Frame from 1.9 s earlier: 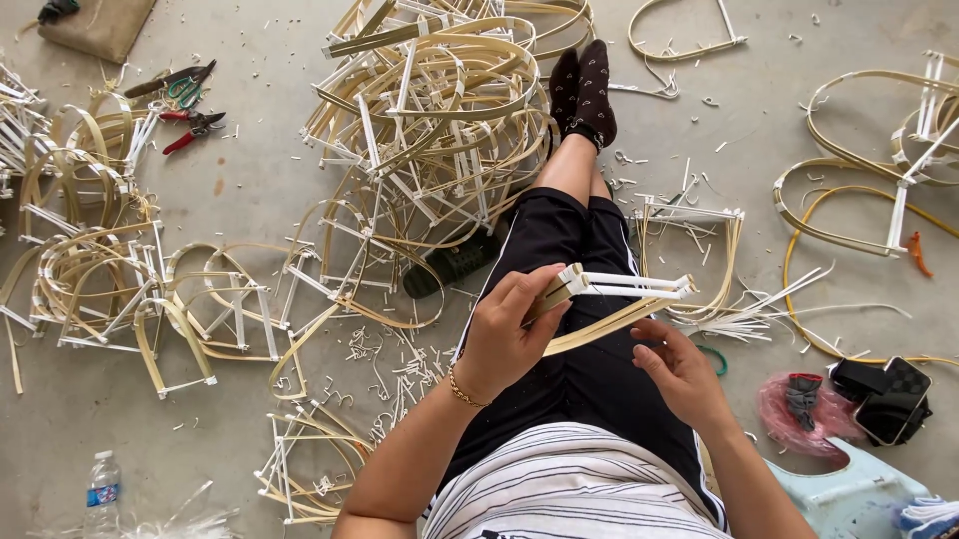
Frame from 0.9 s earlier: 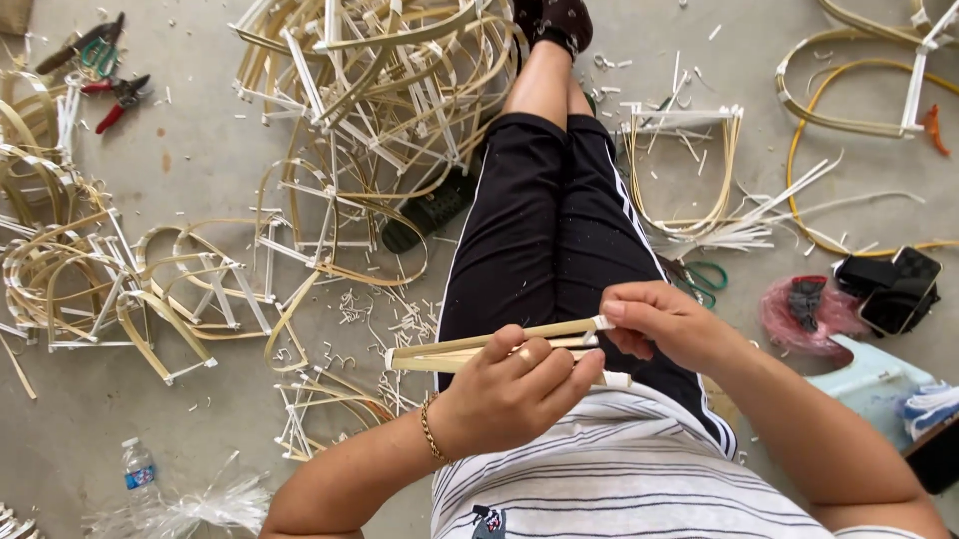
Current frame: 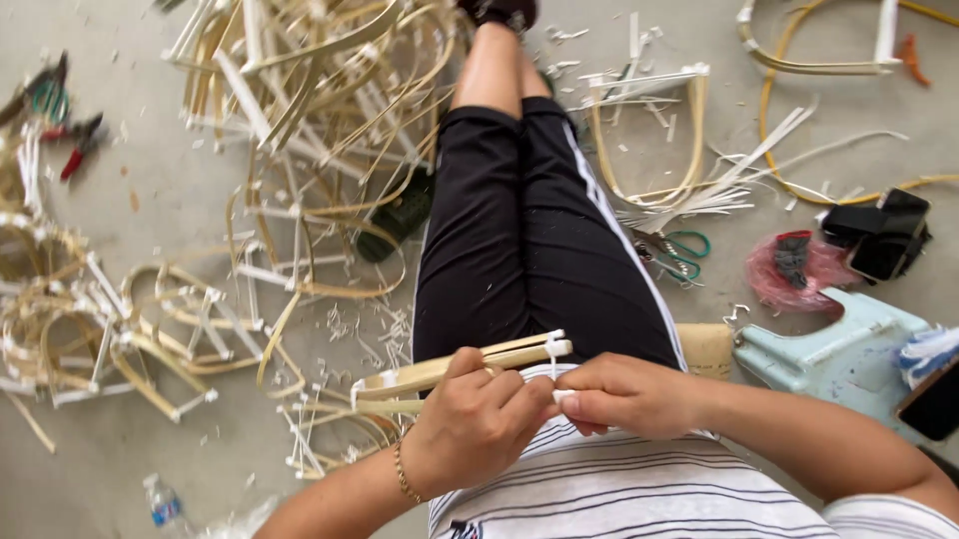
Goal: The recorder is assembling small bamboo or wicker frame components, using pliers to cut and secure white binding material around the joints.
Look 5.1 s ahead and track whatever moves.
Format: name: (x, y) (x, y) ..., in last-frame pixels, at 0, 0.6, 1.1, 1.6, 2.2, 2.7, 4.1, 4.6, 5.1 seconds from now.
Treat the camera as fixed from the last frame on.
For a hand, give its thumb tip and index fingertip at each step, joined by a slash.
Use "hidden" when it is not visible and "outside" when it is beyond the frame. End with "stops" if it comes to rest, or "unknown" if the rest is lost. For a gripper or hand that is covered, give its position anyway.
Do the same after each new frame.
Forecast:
U-shaped bamboo frame with white crossbar: (462, 374) (474, 287) (439, 352) (514, 432) (520, 424) (312, 81) hidden hidden hidden
red-handled cutting pliers: (653, 249) (652, 248) (676, 260) (609, 321) (596, 315) (676, 223) hidden hidden hidden
U-shaped bamboo frame with white crossbar: (649, 135) (649, 135) (649, 135) (649, 135) (649, 135) (649, 135) (582, 88) (550, 200) (532, 216)
left hand: (556, 407)/(545, 394) (397, 183)/(401, 157) (494, 256)/(508, 244) (534, 304)/(548, 298) (533, 301)/(547, 297) (240, 104)/(240, 110) (506, 220)/(486, 192) (464, 239)/(459, 207) (458, 258)/(459, 240)
right hand: (561, 401)/(589, 427) (650, 272)/(668, 248) (682, 284)/(692, 265) (636, 379)/(596, 301) (615, 365)/(588, 297) (674, 275)/(678, 229) (714, 162)/(682, 171) (655, 245)/(626, 235) (630, 239)/(607, 225)

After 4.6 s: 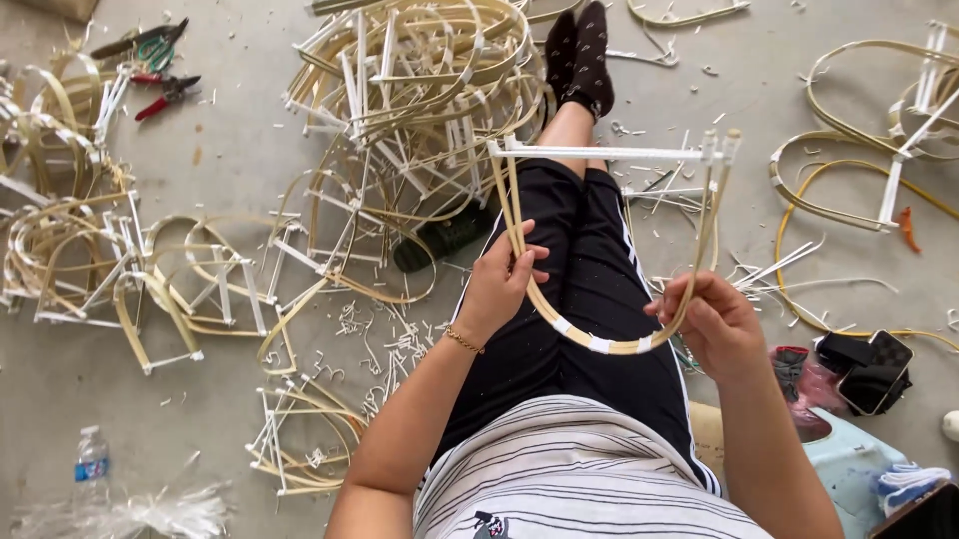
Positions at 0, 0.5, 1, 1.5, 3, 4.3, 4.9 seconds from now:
U-shaped bamboo frame with white crossbar: (611, 240) (593, 248) (587, 308) (588, 307) (423, 59) hidden hidden
U-shaped bamboo frame with white crossbar: (670, 240) (670, 240) (670, 240) (670, 240) (670, 240) (620, 219) (608, 294)
left hand: (527, 251)/(529, 224) (517, 265)/(522, 251) (515, 265)/(497, 223) (500, 256)/(508, 233) (426, 114)/(402, 105) (561, 243)/(566, 224) (551, 275)/(550, 269)
right hand: (700, 298)/(674, 284) (675, 290)/(656, 274) (658, 282)/(659, 250) (663, 298)/(663, 264) (716, 252)/(720, 231) (649, 341)/(638, 341) (654, 335)/(654, 301)

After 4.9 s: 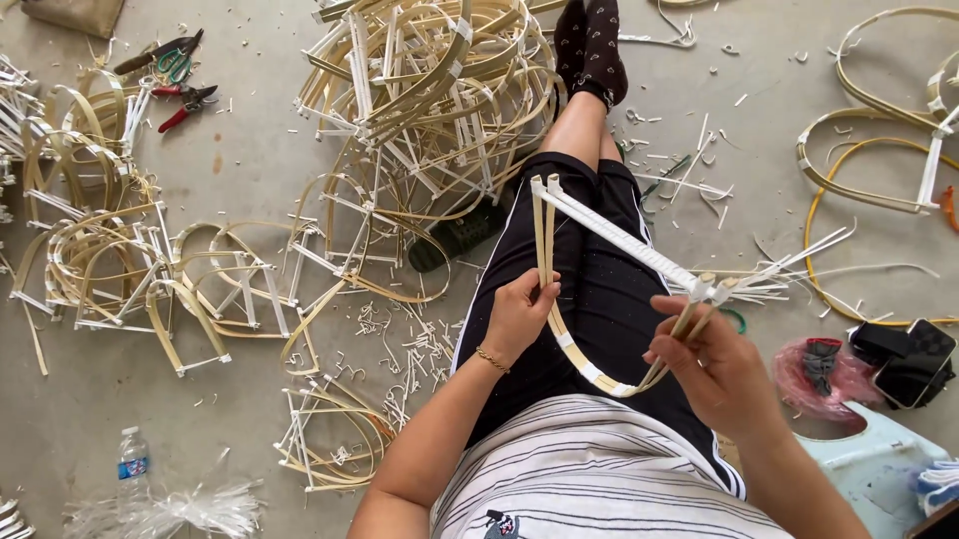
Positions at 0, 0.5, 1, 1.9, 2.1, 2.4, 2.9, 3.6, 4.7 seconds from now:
U-shaped bamboo frame with white crossbar: (617, 299) (621, 302) (582, 302) (386, 45) stops
U-shaped bamboo frame with white crossbar: (869, 157) (869, 157) (869, 157) (869, 157) (869, 157) (852, 152) (699, 159) (636, 209) (614, 294)
left hand: (558, 284)/(557, 278) (540, 251)/(532, 219) (527, 279)/(532, 257) (545, 249)/(530, 200) (547, 236)/(533, 188) (545, 230)/(531, 186) (546, 231)/(531, 188) (613, 236)/(631, 233) (591, 281)/(569, 303)
right hand: (665, 343)/(663, 308) (681, 313)/(672, 289) (681, 301)/(675, 273) (698, 248)/(700, 240) (732, 215)/(752, 208) (766, 180)/(809, 159) (704, 211)/(706, 203) (730, 238)/(750, 190) (629, 310)/(647, 306)

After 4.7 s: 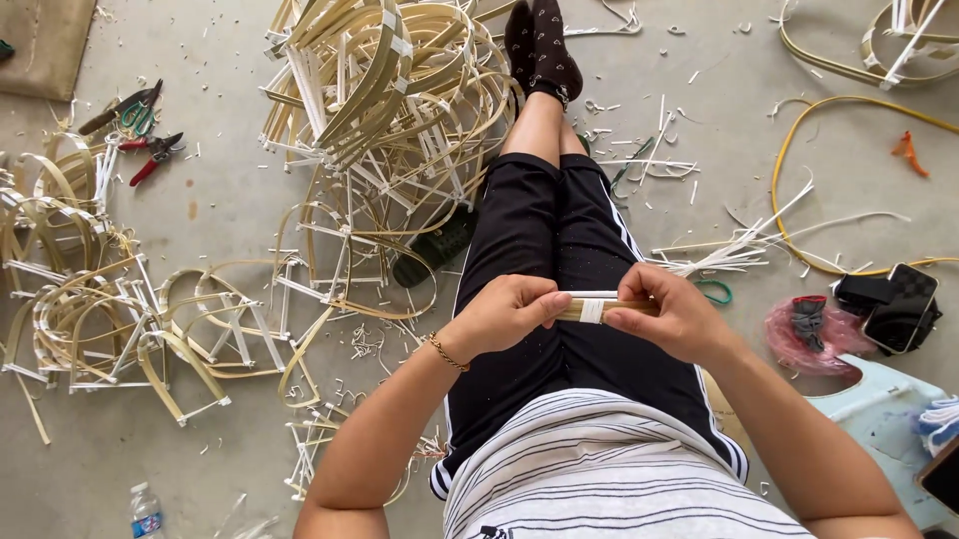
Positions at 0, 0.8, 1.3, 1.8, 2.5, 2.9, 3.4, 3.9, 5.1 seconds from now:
U-shaped bamboo frame with white crossbar: (592, 307) (573, 306) (560, 305) (575, 295) (576, 294) (579, 298) (602, 295) (667, 242) (609, 186)
left hand: (566, 299)/(549, 321) (551, 306)/(529, 324) (538, 297)/(520, 314) (551, 286)/(533, 303) (552, 269)/(555, 299) (561, 286)/(541, 312) (595, 280)/(571, 305) (573, 284)/(575, 262) (528, 261)/(535, 251)
right hand: (611, 318)/(629, 311) (602, 331)/(612, 320) (584, 329)/(599, 314) (593, 317)/(612, 304) (606, 295)/(604, 308) (600, 295)/(609, 320) (615, 282)/(623, 302) (811, 190)/(780, 226) (707, 230)/(670, 226)

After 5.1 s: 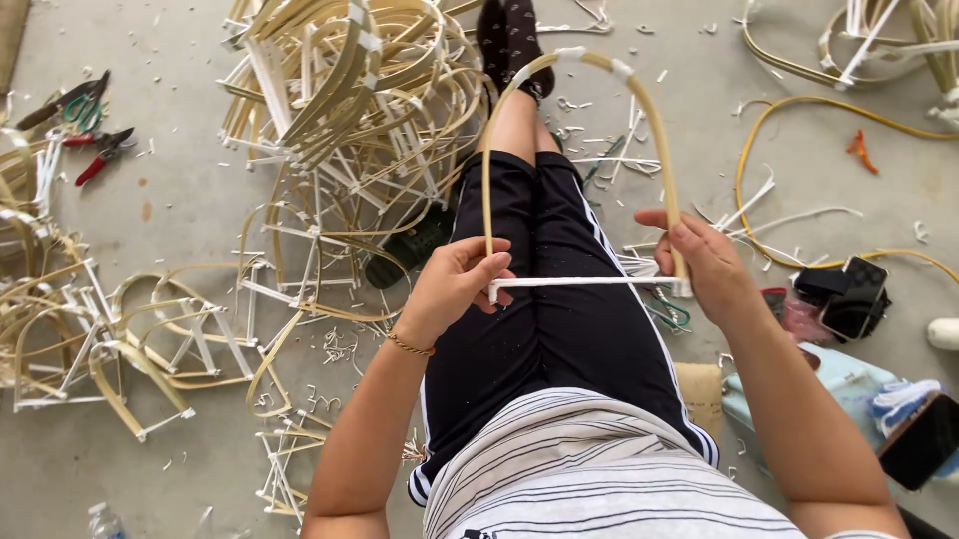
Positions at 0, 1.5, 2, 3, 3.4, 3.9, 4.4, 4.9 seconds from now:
U-shaped bamboo frame with white crossbar: (581, 180) (343, 39) hidden hidden hidden hidden hidden hidden
thin bamboo frame with white crossbar: hidden hidden hidden (297, 365) (269, 365) (276, 395) (318, 468) (318, 468)
large pile of bamboo frames: (352, 112) (352, 112) (352, 112) (352, 112) (352, 112) (352, 112) (352, 112) (390, 118)
left hand: (502, 256)/(510, 246) (517, 292)/(501, 248) (509, 265)/(496, 224) (349, 389)/(346, 395) (309, 348)/(274, 347) (321, 395)/(323, 395) (358, 339)/(340, 351) (321, 259)/(315, 282)
right hand: (677, 223)/(641, 219) (657, 287)/(659, 281) (636, 293)/(637, 280) (600, 313)/(596, 312) (564, 310)/(564, 309) (555, 312)/(557, 309) (568, 296)/(569, 293) (574, 295)/(575, 292)

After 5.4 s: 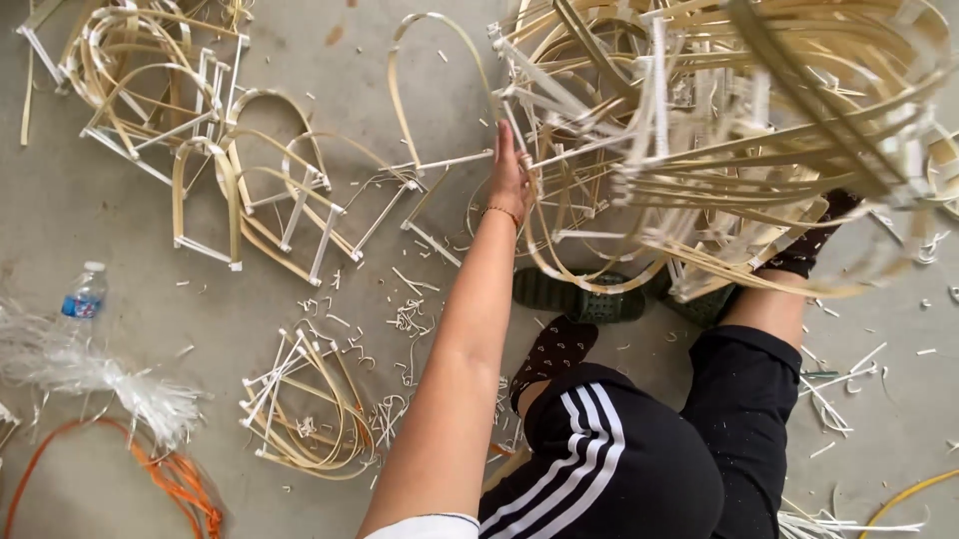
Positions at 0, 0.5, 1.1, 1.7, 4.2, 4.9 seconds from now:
large pile of bamboo frames: (712, 142) (748, 129) stops
left hand: (503, 118)/(497, 132) (511, 219)/(487, 211) (790, 492)/(803, 451) (829, 518)/(831, 476) unknown
right hand: (700, 457)/(694, 443) (720, 448)/(713, 434) (754, 444)/(748, 432) (729, 507)/(723, 496) outside outside

